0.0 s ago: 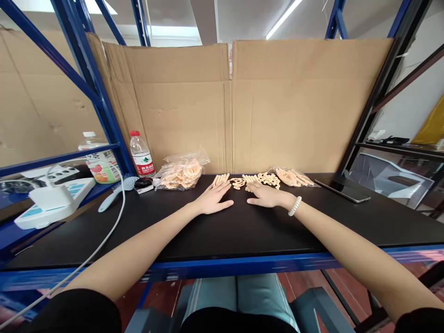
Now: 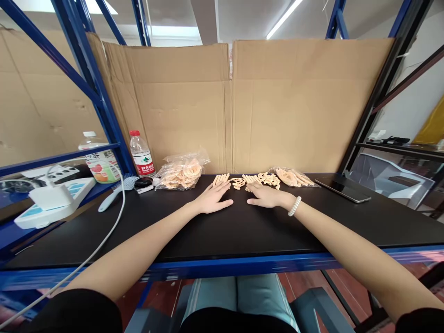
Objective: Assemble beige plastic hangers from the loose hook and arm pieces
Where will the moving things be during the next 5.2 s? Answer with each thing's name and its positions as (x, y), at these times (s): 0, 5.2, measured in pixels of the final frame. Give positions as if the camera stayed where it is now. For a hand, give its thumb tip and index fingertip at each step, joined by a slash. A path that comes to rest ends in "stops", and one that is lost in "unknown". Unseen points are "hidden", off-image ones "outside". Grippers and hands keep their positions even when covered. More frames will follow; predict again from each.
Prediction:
left hand: (231, 199)/(231, 184) (223, 191)/(225, 187)

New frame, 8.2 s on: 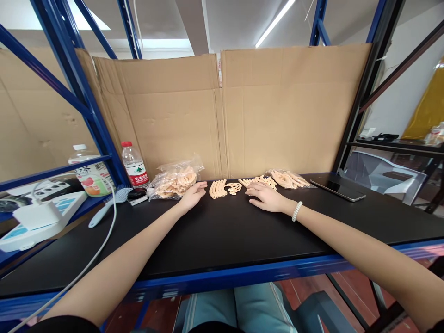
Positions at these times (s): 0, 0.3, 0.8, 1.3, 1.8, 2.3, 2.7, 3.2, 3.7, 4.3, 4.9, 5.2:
beige plastic hanger arm: (211, 190) (211, 190) (211, 190) (211, 190) (211, 190) (211, 190) (211, 190) (211, 190) (207, 194) (196, 200) (218, 197) (215, 201)
beige plastic hanger hook: (234, 189) (234, 189) (234, 189) (234, 189) (234, 189) (234, 189) (234, 189) (234, 189) (234, 189) (244, 180) (245, 186) (244, 188)
left hand: (206, 191)/(208, 183) (210, 198)/(215, 188) (209, 197)/(214, 189) (209, 198)/(214, 189) (214, 199)/(217, 188) (227, 206)/(226, 191) (225, 202)/(223, 188) (213, 197)/(216, 185) (210, 198)/(214, 193) (200, 202)/(201, 198) (233, 200)/(227, 197) (233, 205)/(224, 200)
right hand: (250, 200)/(245, 195) (249, 202)/(245, 203) (239, 217)/(231, 217) (241, 214)/(234, 213) (243, 207)/(239, 206) (248, 193)/(248, 182) (247, 189)/(247, 180) (232, 190)/(230, 185) (233, 185)/(233, 188) (247, 185)/(247, 182) (242, 199)/(245, 195) (240, 201)/(242, 199)

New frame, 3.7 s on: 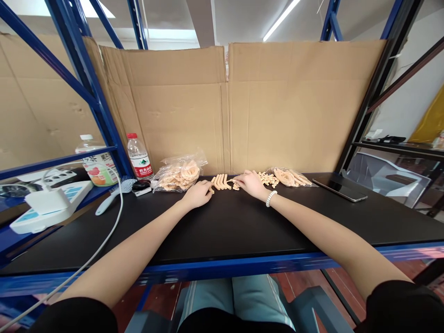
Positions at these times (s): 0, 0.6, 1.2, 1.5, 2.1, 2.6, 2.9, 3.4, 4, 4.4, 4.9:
beige plastic hanger arm: (212, 187) (201, 192) (225, 187) (222, 191) (224, 193) (225, 192) (225, 190) (224, 189) (223, 189) (222, 186) (219, 188)
beige plastic hanger hook: (237, 184) (247, 176) (248, 181) (247, 183) (245, 185) (245, 185) (245, 184) (246, 184) (247, 183) (247, 183) (237, 185)
left hand: (212, 192)/(216, 188) (202, 195)/(204, 191) (235, 195)/(229, 192) (235, 199)/(226, 195) (236, 199)/(228, 194) (237, 199)/(229, 194) (238, 198)/(230, 192) (237, 196)/(228, 190) (237, 194)/(228, 190) (236, 192)/(227, 187) (238, 196)/(226, 191)
right hand: (235, 180)/(235, 183) (250, 181)/(249, 178) (244, 194)/(246, 191) (242, 196)/(244, 195) (242, 198)/(245, 197) (240, 199)/(243, 197) (241, 198)/(243, 196) (240, 195)/(244, 194) (239, 194)/(245, 193) (239, 195)/(243, 194) (244, 182)/(246, 186)

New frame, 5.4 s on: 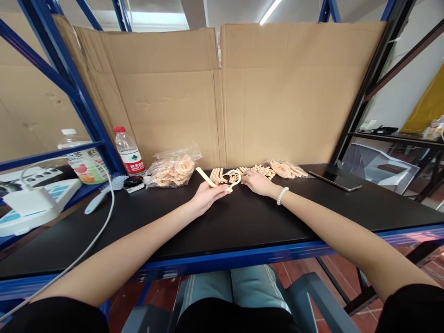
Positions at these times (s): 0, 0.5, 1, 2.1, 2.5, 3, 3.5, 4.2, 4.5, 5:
beige plastic hanger arm: (209, 180) (206, 180) (205, 180) (206, 183) (206, 183) (204, 184) (203, 182) (201, 184) (200, 185) (201, 180)
beige plastic hanger hook: (234, 178) (228, 175) (227, 175) (228, 181) (226, 180) (228, 179) (228, 177) (224, 172) stops
left hand: (228, 186)/(216, 185) (228, 185)/(214, 186) (228, 187)/(226, 182) (230, 192)/(230, 189) (229, 192)/(228, 190) (231, 190)/(229, 187) (231, 188)/(228, 184) (226, 182)/(225, 179) stops
right hand: (244, 182)/(241, 184) (247, 171)/(244, 173) (246, 169)/(246, 171) (234, 190)/(233, 188) (234, 190)/(232, 187) (233, 189)/(233, 186) (229, 188)/(233, 186) (229, 181)/(234, 182) (228, 182)/(234, 183) (235, 183)/(239, 180)

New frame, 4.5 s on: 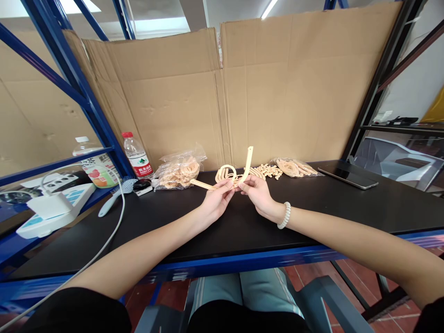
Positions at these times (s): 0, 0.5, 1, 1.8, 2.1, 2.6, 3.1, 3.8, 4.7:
beige plastic hanger arm: (206, 186) (207, 181) (228, 192) (228, 201) (228, 199) (227, 196) stops
beige plastic hanger hook: (230, 172) (231, 171) (242, 177) (243, 190) (243, 188) stops
beige plastic hanger arm: (248, 166) (255, 173) (260, 189) (262, 200) (262, 197) stops
left hand: (234, 181)/(231, 180) (232, 180)/(228, 179) (223, 189)/(221, 181) (219, 205)/(220, 202) (218, 202)/(219, 200) (218, 198)/(218, 198) (215, 198)/(217, 194) (216, 194)/(217, 191) (215, 185)/(223, 178)
right hand: (234, 182)/(240, 183) (241, 183)/(245, 180) (270, 188)/(269, 184) (274, 201)/(274, 199) (271, 198)/(273, 197) (272, 196)/(273, 194) (277, 195)/(277, 191) (271, 188)/(279, 187) (245, 179)/(242, 180)

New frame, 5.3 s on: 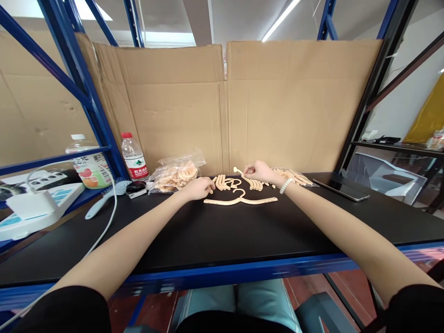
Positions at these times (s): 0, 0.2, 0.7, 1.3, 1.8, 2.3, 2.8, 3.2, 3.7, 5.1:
beige plastic hanger arm: (212, 184) (212, 183) (209, 182) (226, 192) (221, 192) (216, 193) (213, 197) (216, 197) (215, 195) (214, 193)
beige plastic hanger hook: (240, 172) (247, 178) (250, 176) (244, 182) (242, 186) (249, 183) (245, 186) stops
left hand: (210, 188)/(214, 190) (214, 187)/(212, 188) (203, 190)/(206, 183) (246, 210)/(238, 205) (243, 207)/(239, 203) (240, 204)/(234, 199) stops
right hand: (246, 177)/(245, 178) (253, 183)/(252, 183) (250, 178)/(250, 178) (248, 181)/(251, 177) (236, 201)/(238, 198) (241, 194)/(245, 192) (240, 200)/(237, 199) (240, 202)/(239, 201) (240, 202)/(239, 202) (238, 199)/(242, 198)

